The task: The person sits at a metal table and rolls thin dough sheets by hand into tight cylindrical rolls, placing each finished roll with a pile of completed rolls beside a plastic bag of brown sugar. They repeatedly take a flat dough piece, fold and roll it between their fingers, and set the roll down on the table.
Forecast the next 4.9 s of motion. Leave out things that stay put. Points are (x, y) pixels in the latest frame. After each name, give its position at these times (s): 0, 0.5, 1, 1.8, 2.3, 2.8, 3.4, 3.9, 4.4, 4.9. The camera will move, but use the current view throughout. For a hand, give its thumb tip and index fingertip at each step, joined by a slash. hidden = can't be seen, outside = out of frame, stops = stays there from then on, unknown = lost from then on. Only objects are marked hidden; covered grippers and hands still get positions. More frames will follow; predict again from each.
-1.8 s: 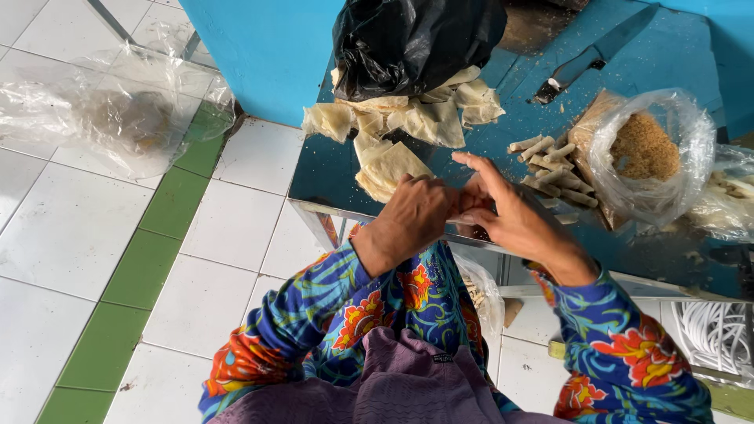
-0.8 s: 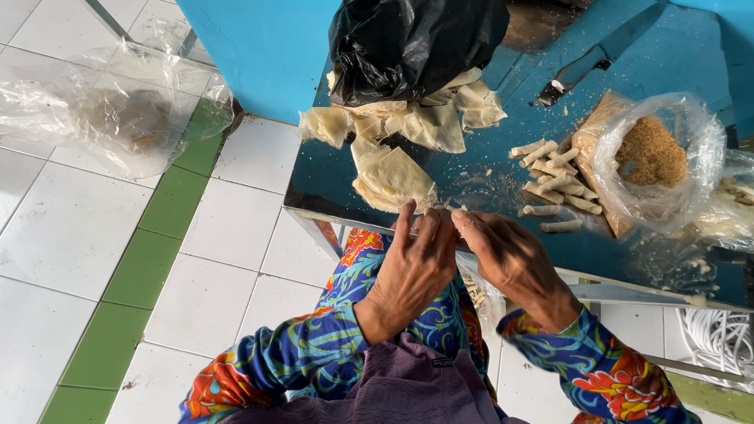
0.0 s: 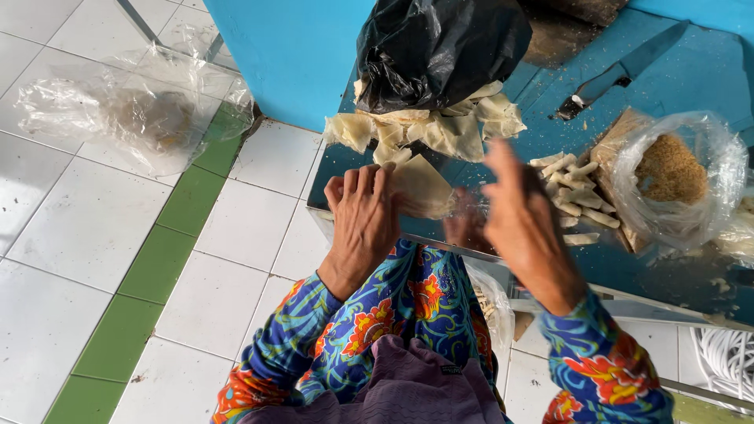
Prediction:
black plastic bag: (438, 51) (477, 10) (458, 46) (455, 59) stops
small dough roll: (507, 198) (533, 185) stops
thin dough sheet: hidden hidden hidden (490, 139) (486, 214) (497, 220) (489, 214) (516, 203) (479, 232) (492, 232)
left hand: (398, 197)/(393, 164) outside (400, 127)/(399, 113) (394, 211)/(403, 189) (457, 255)/(480, 228) (466, 239)/(481, 216) (463, 241)/(477, 221) (461, 248)/(470, 234) (473, 259)/(469, 229) (475, 246)/(484, 231)
right hand: (501, 203)/(500, 140) (435, 208)/(435, 155) (468, 185)/(460, 151) (513, 144)/(527, 121) (503, 219)/(510, 198) (502, 220)/(508, 201) (494, 226)/(507, 202) (547, 191)/(550, 179) (489, 249)/(495, 227) (506, 252)/(520, 209)

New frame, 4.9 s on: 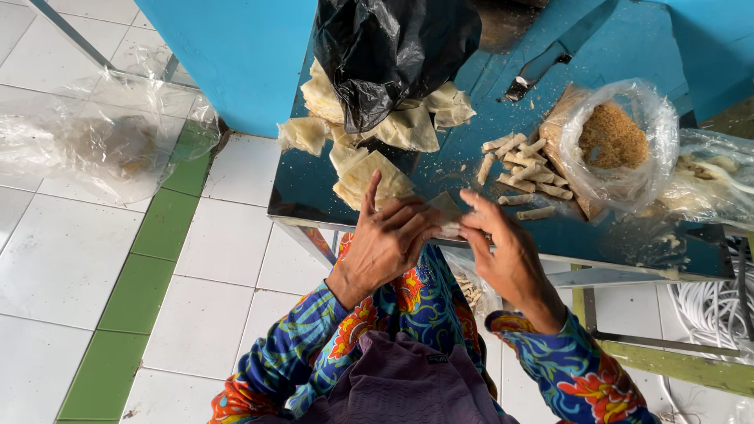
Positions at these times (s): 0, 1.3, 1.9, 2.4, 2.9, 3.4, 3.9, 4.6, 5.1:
left hand: (431, 230)/(437, 214) (429, 242)/(423, 207) (429, 244)/(437, 227) (416, 247)/(433, 228) (413, 240)/(425, 226) (413, 239)/(426, 225) (414, 241)/(426, 224) (425, 237)/(427, 221) (414, 241)/(423, 225)
right hand: (462, 232)/(468, 189) (462, 229)/(450, 201) (700, 281)/(678, 240) (572, 249)/(527, 216) (471, 201)/(429, 179) (478, 226)/(425, 210) (497, 207)/(468, 196) (582, 139)/(590, 121) (462, 210)/(467, 178)

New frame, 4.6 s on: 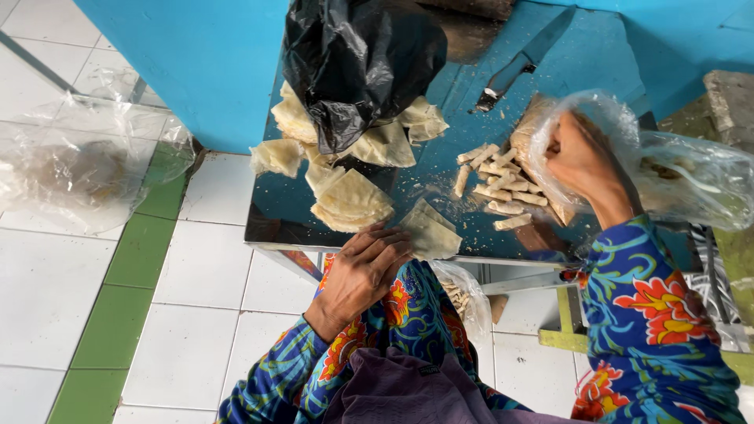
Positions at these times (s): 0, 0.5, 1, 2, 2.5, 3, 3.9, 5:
left hand: (408, 260)/(410, 244) (398, 264)/(406, 248) (404, 256)/(401, 241) (406, 267)/(416, 243) (411, 260)/(416, 238) (411, 237)/(416, 235) (411, 247)/(420, 227) (407, 255)/(410, 219)
right hand: (555, 150)/(561, 132) (444, 229)/(446, 196) (448, 251)/(439, 226) (437, 268)/(436, 214) (443, 243)/(424, 198) (439, 245)/(423, 187) (439, 240)/(429, 199) (450, 233)/(431, 200)

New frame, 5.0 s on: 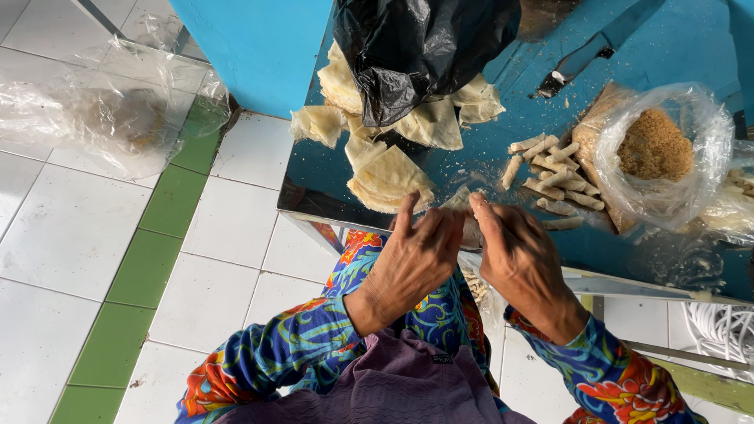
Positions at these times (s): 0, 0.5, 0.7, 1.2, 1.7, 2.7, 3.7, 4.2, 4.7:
thin dough sheet: (462, 212) (452, 205) (478, 209) (548, 217) (548, 217) hidden hidden hidden hidden
thin dough sheet: (459, 198) (459, 198) (459, 198) (459, 198) (459, 198) (459, 230) (453, 220) (464, 206) (477, 224)
left hand: (442, 248)/(451, 210) (448, 253)/(449, 220) (446, 243)/(445, 225) (453, 223)/(446, 211) (443, 220)/(437, 207) (445, 222)/(441, 218) (440, 239)/(453, 222) (450, 231)/(457, 211) (450, 207)/(455, 202)
right hand: (492, 230)/(478, 193) (465, 208)/(466, 154) (533, 193)/(549, 146) (623, 150)/(627, 128) (620, 156)/(631, 134) (502, 231)/(507, 202) (469, 254)/(475, 198) (477, 216)/(468, 180) (483, 209)/(478, 158)

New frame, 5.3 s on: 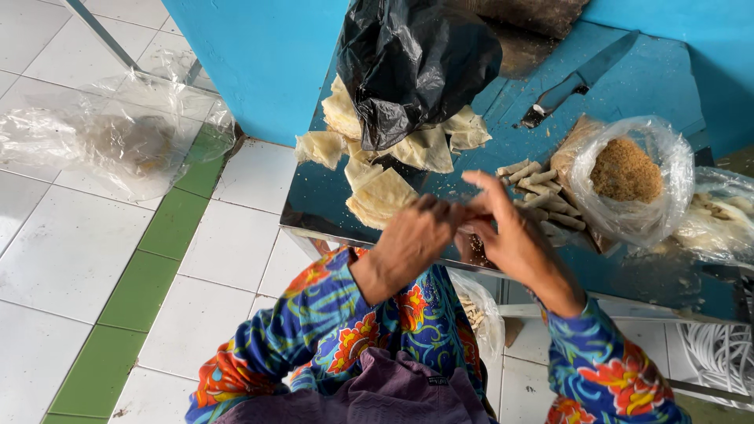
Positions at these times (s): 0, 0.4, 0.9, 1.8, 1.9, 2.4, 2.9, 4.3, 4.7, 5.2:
thin dough sheet: (455, 218) (453, 208) (451, 196) hidden hidden hidden hidden hidden hidden hidden
thin dough sheet: hidden hidden hidden (404, 178) (462, 155) (458, 229) stops
left hand: (443, 230)/(449, 213) (441, 227)/(442, 213) (444, 204)/(436, 167) (374, 200)/(363, 168) (371, 195)/(361, 164) (430, 259)/(438, 236) (432, 261)/(434, 244) (434, 259)/(435, 247) (434, 253)/(434, 243) (427, 260)/(440, 239)
right hand: (469, 224)/(468, 178) (472, 225)/(472, 180) (469, 218)/(461, 165) (427, 172)/(431, 143) (481, 143)/(498, 111) (500, 228)/(469, 198) (485, 223)/(463, 198) (494, 222)/(496, 194) (469, 256)/(470, 226) (488, 254)/(466, 233)

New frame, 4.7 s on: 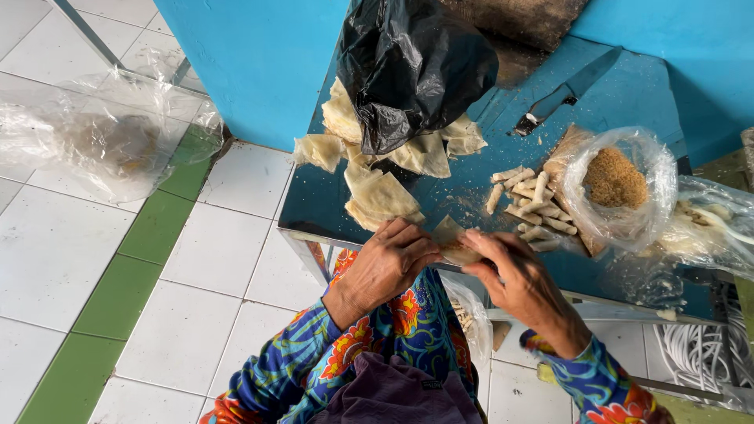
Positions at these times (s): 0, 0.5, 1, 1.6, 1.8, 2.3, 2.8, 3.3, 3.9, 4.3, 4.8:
black plastic bag: (413, 73) (413, 73) (413, 73) (413, 73) (413, 73) (413, 73) (413, 73) (424, 51) (398, 0) outside outside
left hand: (436, 261)/(436, 252) (427, 269)/(441, 247) (430, 270)/(445, 249) (435, 263)/(443, 240) (447, 243)/(446, 231) (436, 242)/(441, 225) (437, 239)/(444, 210) (415, 51)/(408, 41) (326, 94)/(323, 75) (329, 87)/(332, 73) (363, 93)/(345, 60)
right hand: (469, 265)/(471, 235) (487, 262)/(467, 242) (465, 276)/(477, 228) (473, 257)/(462, 215) (472, 238)/(460, 187) (469, 235)/(467, 188) (470, 241)/(459, 195) (490, 143)/(525, 48) outside outside (376, 43)/outside

